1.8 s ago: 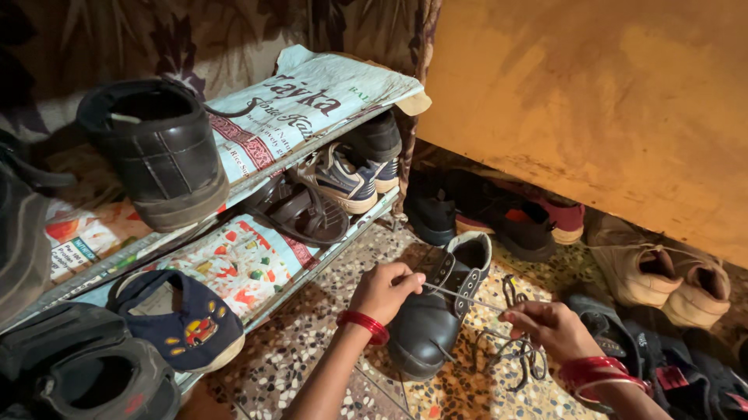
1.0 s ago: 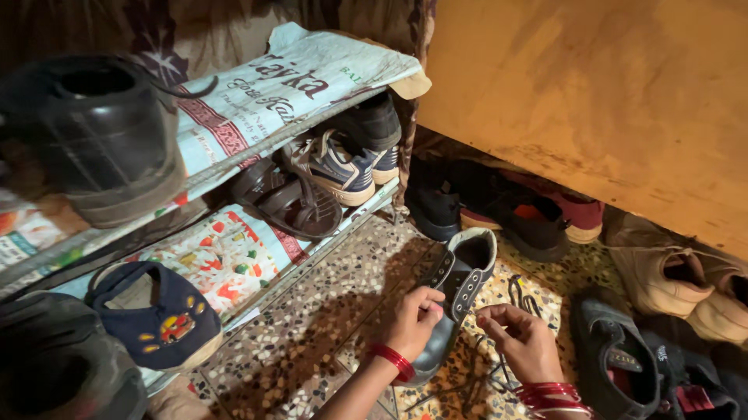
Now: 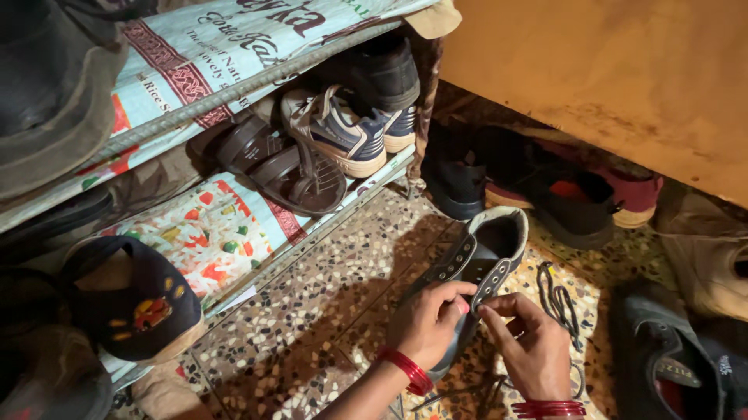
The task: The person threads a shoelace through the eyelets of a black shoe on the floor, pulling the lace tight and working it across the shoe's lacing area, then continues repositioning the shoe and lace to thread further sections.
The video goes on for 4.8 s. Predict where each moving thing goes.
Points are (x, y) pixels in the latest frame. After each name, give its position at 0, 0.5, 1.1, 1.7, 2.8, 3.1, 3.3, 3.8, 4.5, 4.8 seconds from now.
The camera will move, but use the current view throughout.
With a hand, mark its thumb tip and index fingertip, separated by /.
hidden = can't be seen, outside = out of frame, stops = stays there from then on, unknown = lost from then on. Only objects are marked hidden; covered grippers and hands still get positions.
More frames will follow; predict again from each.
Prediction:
black leather shoe: (470, 283) (468, 282) (470, 290) (445, 302) (450, 297) (444, 298) (441, 298) (439, 301) stops
grey shoelace: (475, 308) (474, 309) (477, 300) (452, 259) (445, 279) (435, 272) (434, 273) (436, 273) (412, 260) (399, 262)
left hand: (459, 305)/(471, 290) (465, 305)/(468, 294) (451, 279)/(448, 278) (426, 227)/(428, 231) (429, 273)/(436, 265) (422, 266)/(427, 259) (422, 265)/(427, 258) (427, 264)/(433, 256) (348, 187)/(354, 188) (317, 169)/(324, 172)
right hand: (487, 313)/(488, 309) (484, 315)/(489, 307) (492, 318)/(496, 303) (452, 267)/(453, 254) (448, 286)/(451, 277) (442, 277)/(448, 272) (439, 275)/(447, 271) (438, 281)/(445, 273) (495, 271)/(475, 259) (508, 269)/(482, 254)

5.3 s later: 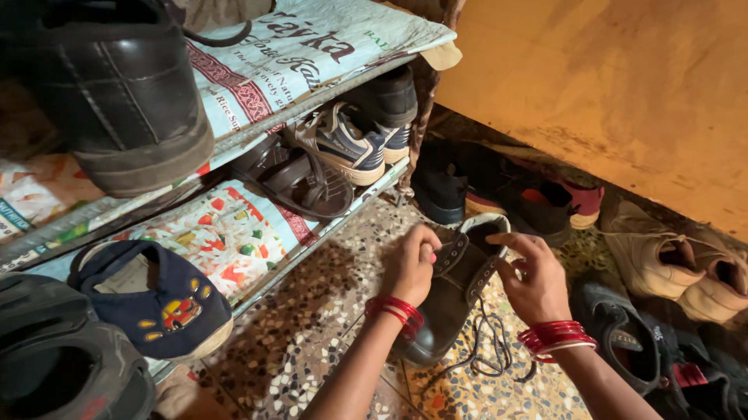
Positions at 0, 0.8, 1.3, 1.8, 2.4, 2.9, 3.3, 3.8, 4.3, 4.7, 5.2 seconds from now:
black leather shoe: (452, 289) (452, 292) (452, 290) (456, 298) (455, 299) (455, 299) (455, 299) (455, 299) (455, 299) (465, 300) (469, 301)
grey shoelace: (450, 279) (437, 267) (447, 276) (449, 285) (487, 292) (489, 292) (465, 291) (444, 285) (461, 311) (479, 290) (484, 287)
left hand: (426, 243)/(432, 243) (390, 225)/(390, 226) (435, 267)/(428, 262) (438, 265)/(428, 266) (438, 266)/(429, 270) (450, 262)/(434, 264) (419, 223)/(431, 220) (418, 215)/(427, 210) (453, 256)/(453, 256) (467, 283)/(464, 283) (480, 287)/(479, 286)
right hand: (501, 263)/(496, 240) (506, 287)/(489, 262) (502, 284)/(495, 270) (489, 279)/(483, 251) (551, 286)/(552, 297) (532, 284)/(541, 274) (491, 281)/(506, 261) (462, 314)/(450, 307) (497, 293)/(499, 292) (483, 293)/(494, 288) (499, 294)/(497, 284)

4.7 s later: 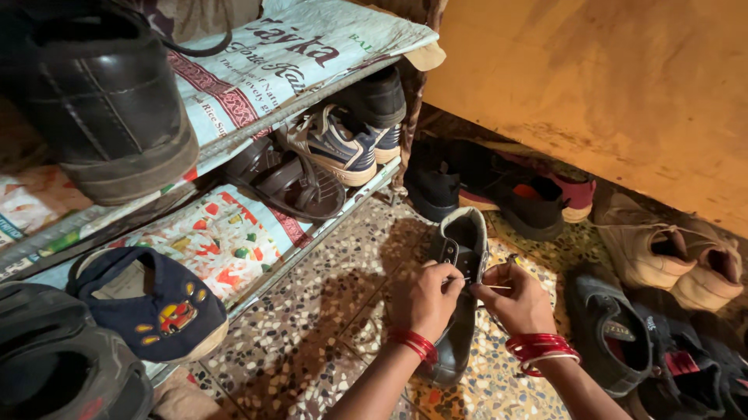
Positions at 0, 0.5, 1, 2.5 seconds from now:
left hand: (460, 280)/(456, 279) (473, 283)/(471, 283) (475, 280)/(473, 279) (478, 281)/(475, 274)
right hand: (477, 289)/(488, 284) (493, 290)/(491, 280) (496, 289)/(493, 277) (505, 277)/(502, 279)

